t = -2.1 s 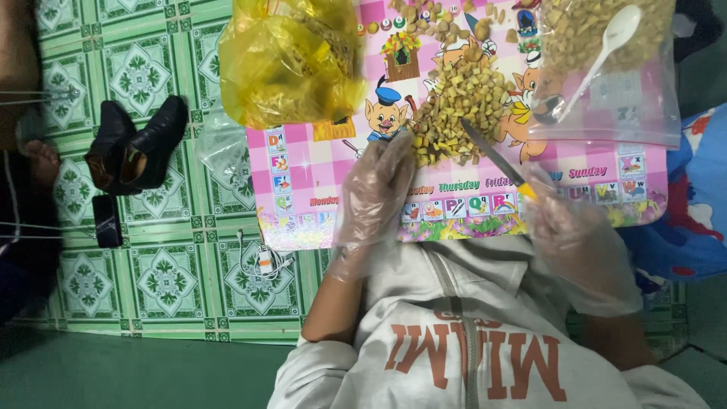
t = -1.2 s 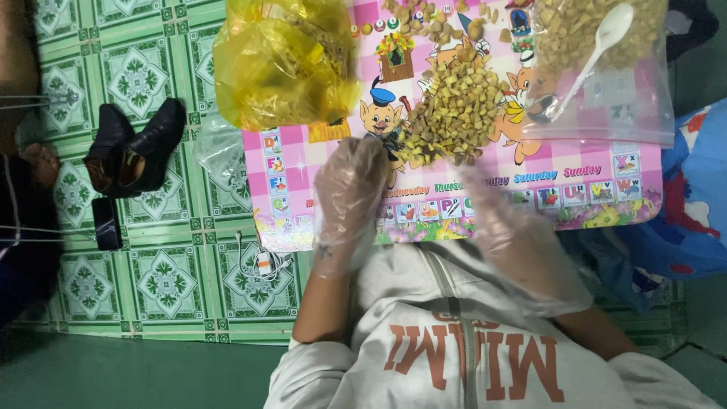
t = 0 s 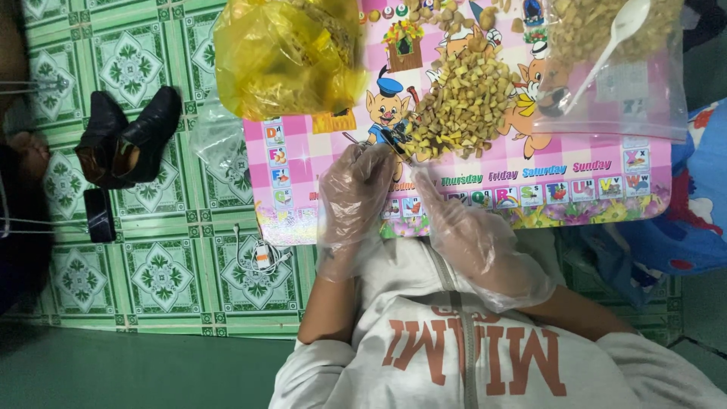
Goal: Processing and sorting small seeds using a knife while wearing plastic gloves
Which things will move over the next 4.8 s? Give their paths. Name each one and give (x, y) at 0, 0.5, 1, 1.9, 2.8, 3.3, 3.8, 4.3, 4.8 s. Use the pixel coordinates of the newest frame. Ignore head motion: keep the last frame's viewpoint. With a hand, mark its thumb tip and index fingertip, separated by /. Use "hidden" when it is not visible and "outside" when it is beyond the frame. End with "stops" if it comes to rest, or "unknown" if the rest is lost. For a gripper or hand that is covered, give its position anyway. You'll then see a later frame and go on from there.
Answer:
knife with a yellow handle: (417, 170) (421, 178) (422, 175) (415, 170) (467, 170) (500, 186) (513, 175) (499, 188) (441, 178)
left hand: (386, 157)/(388, 154) (389, 157)/(387, 157) (385, 159)/(385, 159) (386, 155)/(389, 158) (413, 150)/(414, 152) (430, 163)/(435, 142) (410, 144)/(414, 124) (402, 156)/(403, 149) (382, 152)/(391, 151)
right hand: (442, 210)/(430, 168) (447, 216)/(425, 177) (451, 212)/(433, 177) (448, 209)/(427, 165) (491, 199)/(483, 169) (530, 210)/(515, 191) (553, 217)/(545, 187) (528, 227)/(510, 190) (477, 230)/(454, 194)

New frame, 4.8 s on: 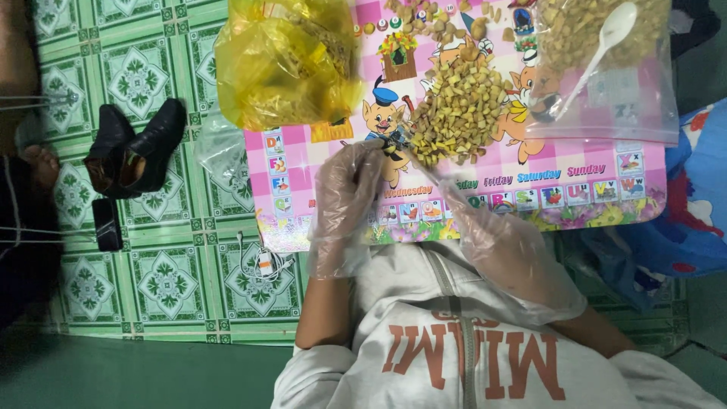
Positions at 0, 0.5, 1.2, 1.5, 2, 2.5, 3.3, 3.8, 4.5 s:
knife with a yellow handle: (435, 181) (426, 178) (424, 173) (421, 172) (428, 172) (423, 178) (421, 174) (412, 167) (453, 160)
left hand: (375, 156)/(384, 154) (385, 156)/(387, 152) (388, 155)/(387, 150) (390, 158)/(390, 154) (389, 157)/(389, 152) (391, 158)/(390, 155) (388, 157)/(389, 154) (391, 156)/(390, 156) (407, 151)/(410, 150)
right hand: (472, 231)/(448, 196) (456, 213)/(434, 179) (453, 208)/(435, 170) (443, 210)/(427, 171) (451, 199)/(429, 165) (439, 208)/(440, 184) (437, 210)/(447, 195) (441, 193)/(418, 152) (477, 204)/(468, 157)

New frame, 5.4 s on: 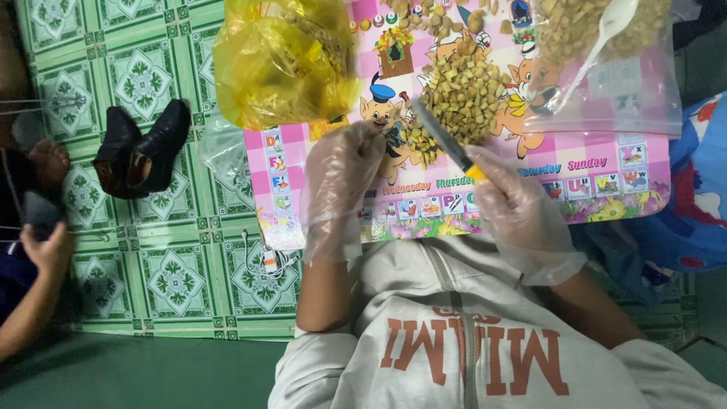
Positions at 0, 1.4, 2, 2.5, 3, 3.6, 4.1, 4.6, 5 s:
knife with a yellow handle: (454, 151) (409, 164) (407, 161) (394, 150) (417, 158) (408, 154) (407, 154) (420, 164) (419, 168)
right hand: (480, 194)/(469, 149) (437, 187)/(421, 160) (432, 191)/(411, 165) (420, 175)/(399, 140) (434, 184)/(420, 149) (436, 185)/(415, 151) (427, 192)/(411, 152) (448, 199)/(428, 164) (445, 208)/(425, 169)

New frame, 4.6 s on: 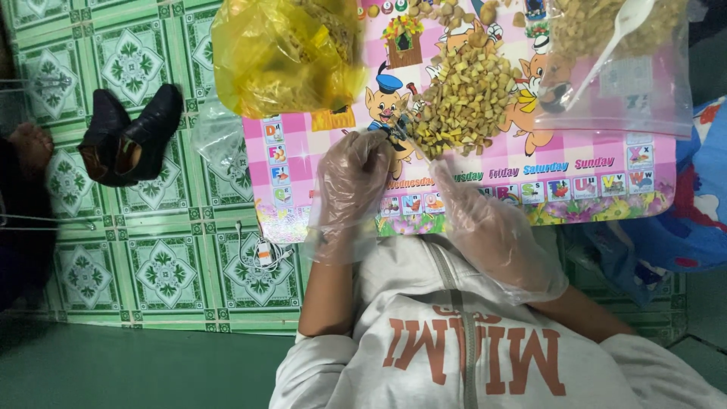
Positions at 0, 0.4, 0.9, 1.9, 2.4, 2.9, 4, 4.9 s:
knife with a yellow handle: (432, 162) (432, 166) (431, 169) (424, 166) (434, 170) (447, 179) (504, 153) (455, 158)
left hand: (383, 144)/(387, 146) (391, 146)/(389, 144) (388, 150)/(387, 143) (393, 144)/(389, 152) (402, 151)/(395, 144) (398, 143)/(396, 141) (423, 128)/(426, 111) (397, 139)/(398, 135)
right hand: (459, 198)/(440, 162) (456, 207)/(439, 168) (457, 205)/(440, 167) (451, 206)/(439, 172) (462, 214)/(447, 173) (482, 222)/(458, 178) (546, 206)/(531, 174) (489, 217)/(482, 167)

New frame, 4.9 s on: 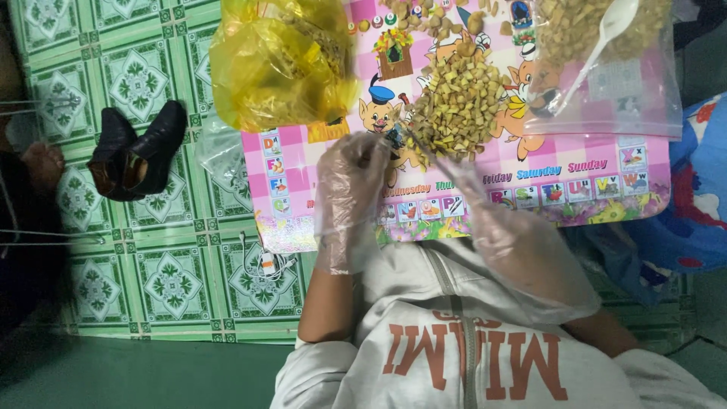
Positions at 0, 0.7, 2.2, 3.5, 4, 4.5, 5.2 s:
knife with a yellow handle: (441, 162) (411, 170) (490, 144) (438, 170) (426, 174) (422, 173) (417, 169)
left hand: (385, 146)/(385, 142) (370, 155)/(369, 145) (406, 143)/(407, 139) (387, 154)/(388, 155) (373, 156)/(375, 148) (383, 160)/(383, 147) (387, 162)/(389, 157)
right hand: (478, 220)/(466, 171) (435, 214)/(432, 184) (504, 199)/(502, 157) (477, 203)/(450, 170) (462, 211)/(434, 173) (454, 211)/(434, 177) (449, 199)/(434, 171)

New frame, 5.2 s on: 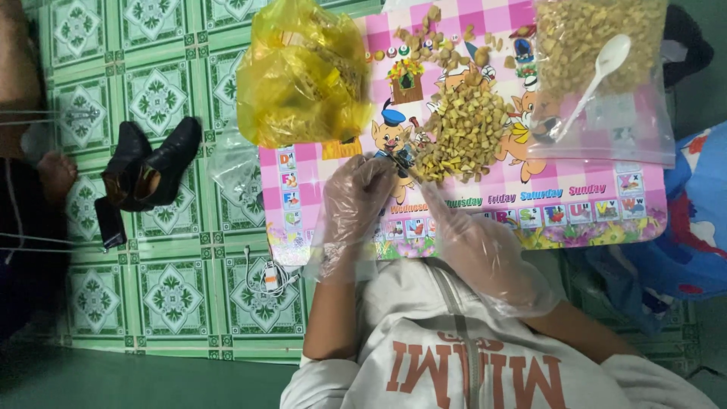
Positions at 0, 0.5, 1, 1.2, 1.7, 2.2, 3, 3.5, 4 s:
knife with a yellow handle: (421, 184) (472, 179) (498, 164) stops
left hand: (393, 176)/(395, 171) (406, 156)/(407, 150) (431, 135)/(429, 137) (426, 135)/(430, 134) (419, 119)/(428, 126) (429, 116)/(449, 92) (425, 99)/(432, 101) (399, 119)/(412, 111) (431, 119)/(433, 120)
right hand: (451, 213)/(438, 186) (501, 219)/(487, 181) (521, 212)/(518, 167) (521, 211)/(520, 164) (520, 209)/(518, 160) (523, 209)/(519, 162) (517, 203)/(518, 165) stops

